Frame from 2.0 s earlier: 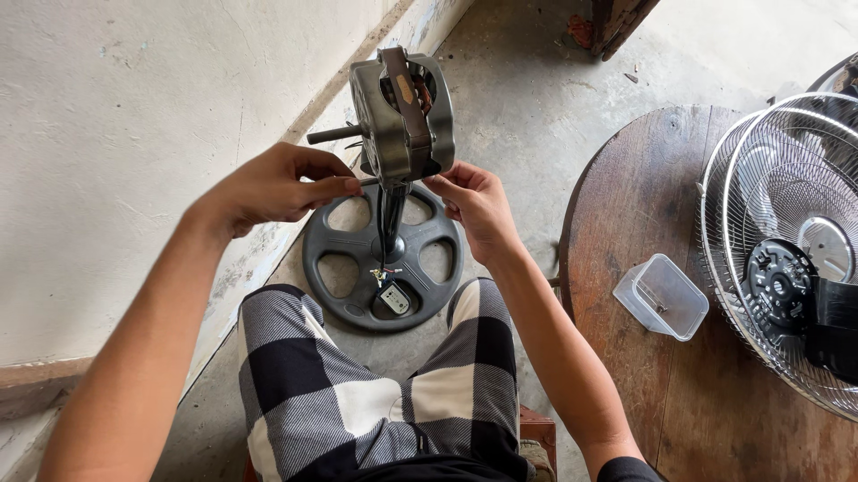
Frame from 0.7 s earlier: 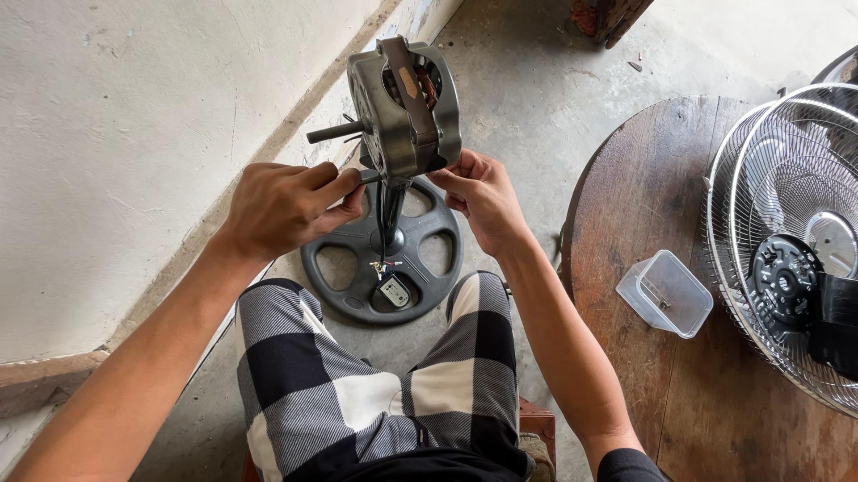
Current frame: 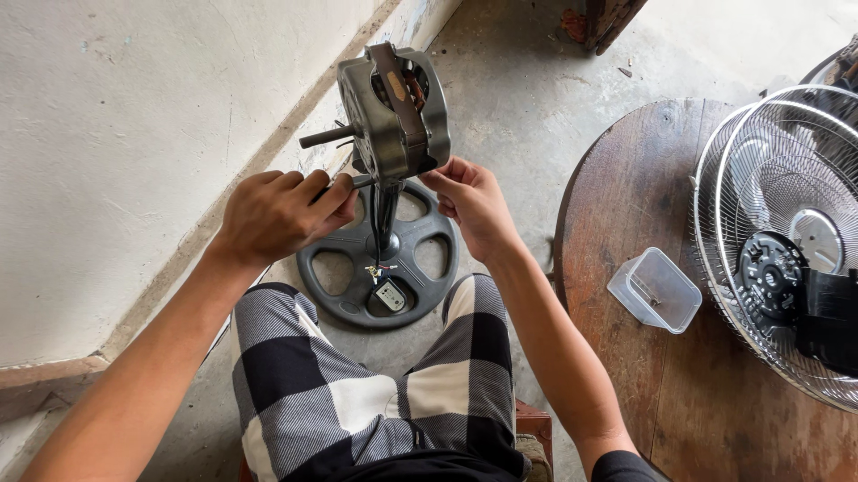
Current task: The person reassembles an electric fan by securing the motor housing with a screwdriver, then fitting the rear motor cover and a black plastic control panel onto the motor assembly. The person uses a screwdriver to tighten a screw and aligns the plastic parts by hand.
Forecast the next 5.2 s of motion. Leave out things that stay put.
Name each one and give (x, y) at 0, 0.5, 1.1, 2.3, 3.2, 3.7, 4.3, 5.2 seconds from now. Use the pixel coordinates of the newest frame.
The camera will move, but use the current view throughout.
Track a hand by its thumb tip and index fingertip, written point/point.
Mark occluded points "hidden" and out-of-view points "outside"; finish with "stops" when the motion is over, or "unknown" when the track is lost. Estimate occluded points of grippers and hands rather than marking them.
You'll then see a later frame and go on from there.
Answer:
black-handled screwdriver: (355, 183) (346, 189) (344, 198) (343, 194) (345, 197) (343, 202) (337, 193) (344, 186)
left hand: (353, 194)/(341, 183) (352, 193)/(346, 207) (358, 201)/(359, 200) (358, 207)/(344, 184) (354, 203)/(355, 198) (354, 203)/(353, 204) (359, 193)/(355, 212) (364, 207)/(347, 189)

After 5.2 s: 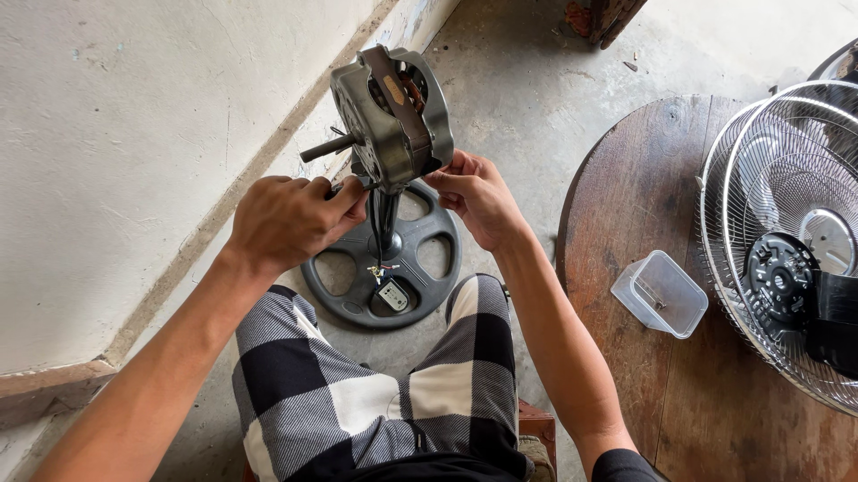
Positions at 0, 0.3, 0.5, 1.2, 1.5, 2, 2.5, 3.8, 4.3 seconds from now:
black-handled screwdriver: (343, 187) (345, 196) (344, 192) (375, 233) (451, 270) (562, 310) (611, 333) (634, 336) (621, 341)
left hand: (364, 208)/(346, 190) (362, 199)/(341, 182) (365, 205)/(342, 187) (387, 233)/(394, 237) (463, 271)/(467, 262) (575, 315)/(566, 291) (611, 327)/(603, 321) (556, 319)/(556, 308) (421, 281)/(419, 272)
right hand: (428, 174)/(432, 172) (428, 173)/(441, 177) (429, 173)/(440, 176) (444, 211)/(434, 207) (480, 276)/(471, 268) (562, 348)/(583, 327) (626, 358)/(641, 346) (627, 360)/(655, 346) (530, 327)/(552, 303)

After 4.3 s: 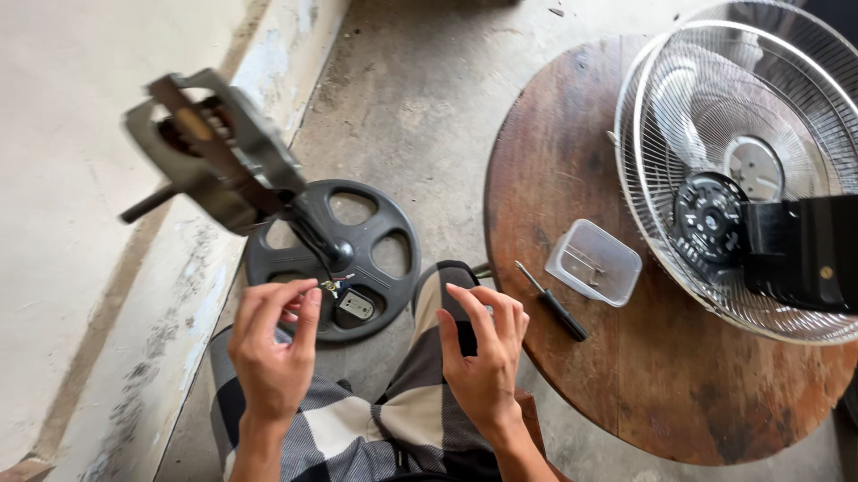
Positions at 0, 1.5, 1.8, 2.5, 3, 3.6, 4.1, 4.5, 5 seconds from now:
metal fan motor assembly: (212, 151) (267, 148) (276, 147) (268, 144) (269, 142) (271, 139) (277, 142) stops
left hand: (316, 291)/(312, 282) (228, 258)/(236, 250) (262, 266)/(271, 251) (221, 187)/(215, 187) (224, 182)/(207, 189) (145, 105)/(183, 100) (132, 93)/(223, 117) (137, 98)/(220, 122) (153, 110)/(229, 118)
right hand: (441, 315)/(453, 286) (314, 195)/(334, 165) (328, 180)/(340, 147) (321, 172)/(336, 136) (319, 170)/(336, 139) (323, 104)/(317, 76) (326, 82)/(298, 97) (316, 87)/(294, 103) (334, 106)/(296, 90)

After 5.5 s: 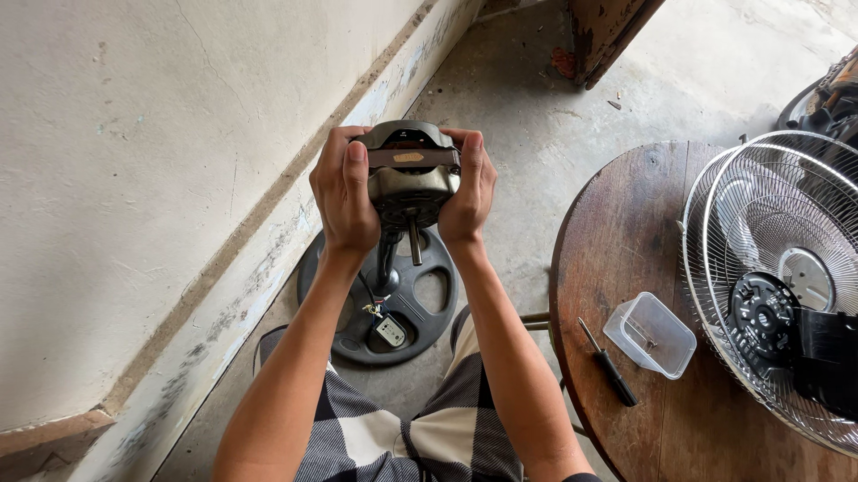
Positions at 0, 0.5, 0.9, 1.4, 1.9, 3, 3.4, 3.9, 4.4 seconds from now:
left hand: (349, 145)/(372, 141) (353, 157)/(358, 119) (353, 232)/(346, 172) (399, 261)/(345, 207) (418, 274)/(350, 204) (411, 270)/(349, 140) (411, 272)/(353, 142) (418, 256)/(340, 196) (415, 249)/(395, 253)
right hand: (482, 141)/(438, 136) (483, 149)/(440, 130) (477, 208)/(460, 163) (474, 242)/(463, 193) (441, 233)/(461, 193) (451, 192)/(460, 135) (429, 208)/(461, 140) (422, 204)/(458, 134) (417, 208)/(455, 133)

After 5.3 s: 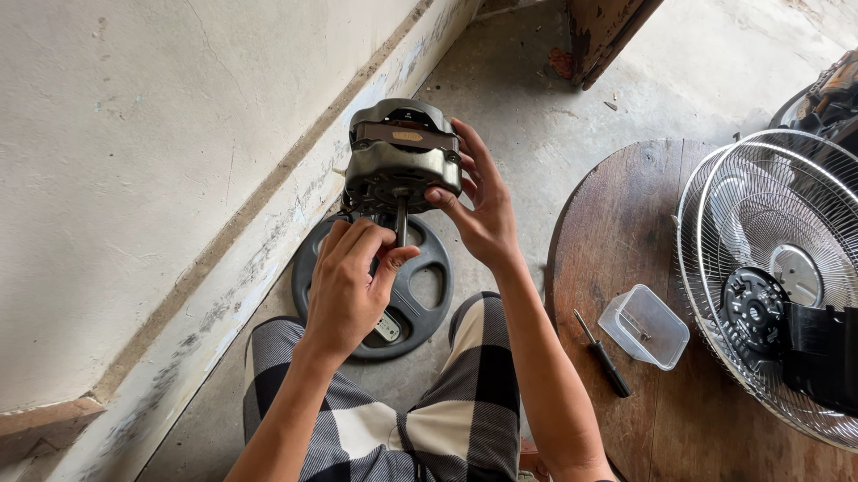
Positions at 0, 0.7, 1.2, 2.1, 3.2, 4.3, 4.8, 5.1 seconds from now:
metal fan motor assembly: (404, 157) (408, 158) (415, 164) (428, 176) stops
left hand: (417, 254)/(395, 253) (328, 130)/(339, 150) (353, 120)/(385, 128) (368, 211)/(360, 144) (586, 347)/(582, 292) (821, 410)/(846, 364) (857, 386)/outside (839, 363)/outside
right hand: (422, 199)/(460, 124) (489, 147)/(457, 110) (486, 132)/(443, 132) (481, 189)/(485, 144) (652, 346)/(678, 301) (823, 434)/outside (809, 421)/outside (809, 424)/outside

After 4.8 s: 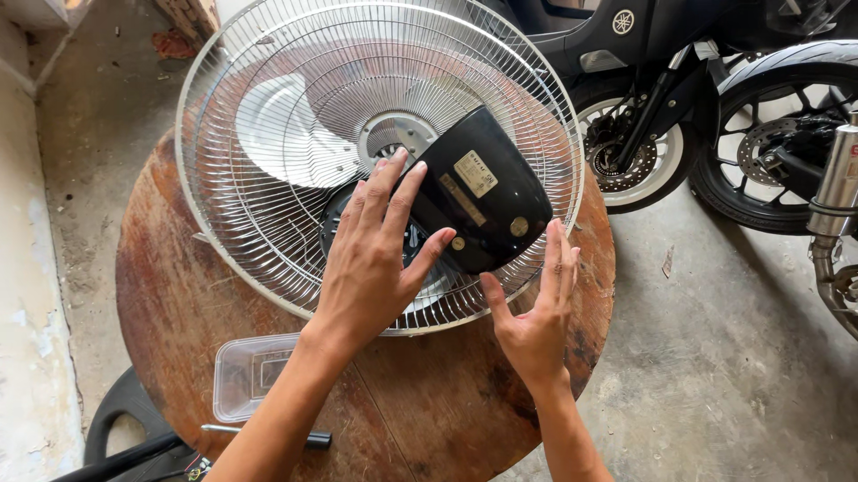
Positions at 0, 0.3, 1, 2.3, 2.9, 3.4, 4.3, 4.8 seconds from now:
black plastic rear motor cover: (480, 190) (479, 191) (422, 197) outside outside outside outside outside
left hand: (449, 235)/(416, 164) (431, 218)/(418, 160) (354, 292)/(338, 235) outside outside outside outside outside
right hand: (483, 275)/(556, 223) (484, 278)/(557, 224) (450, 302)/(529, 233) outside outside outside outside outside

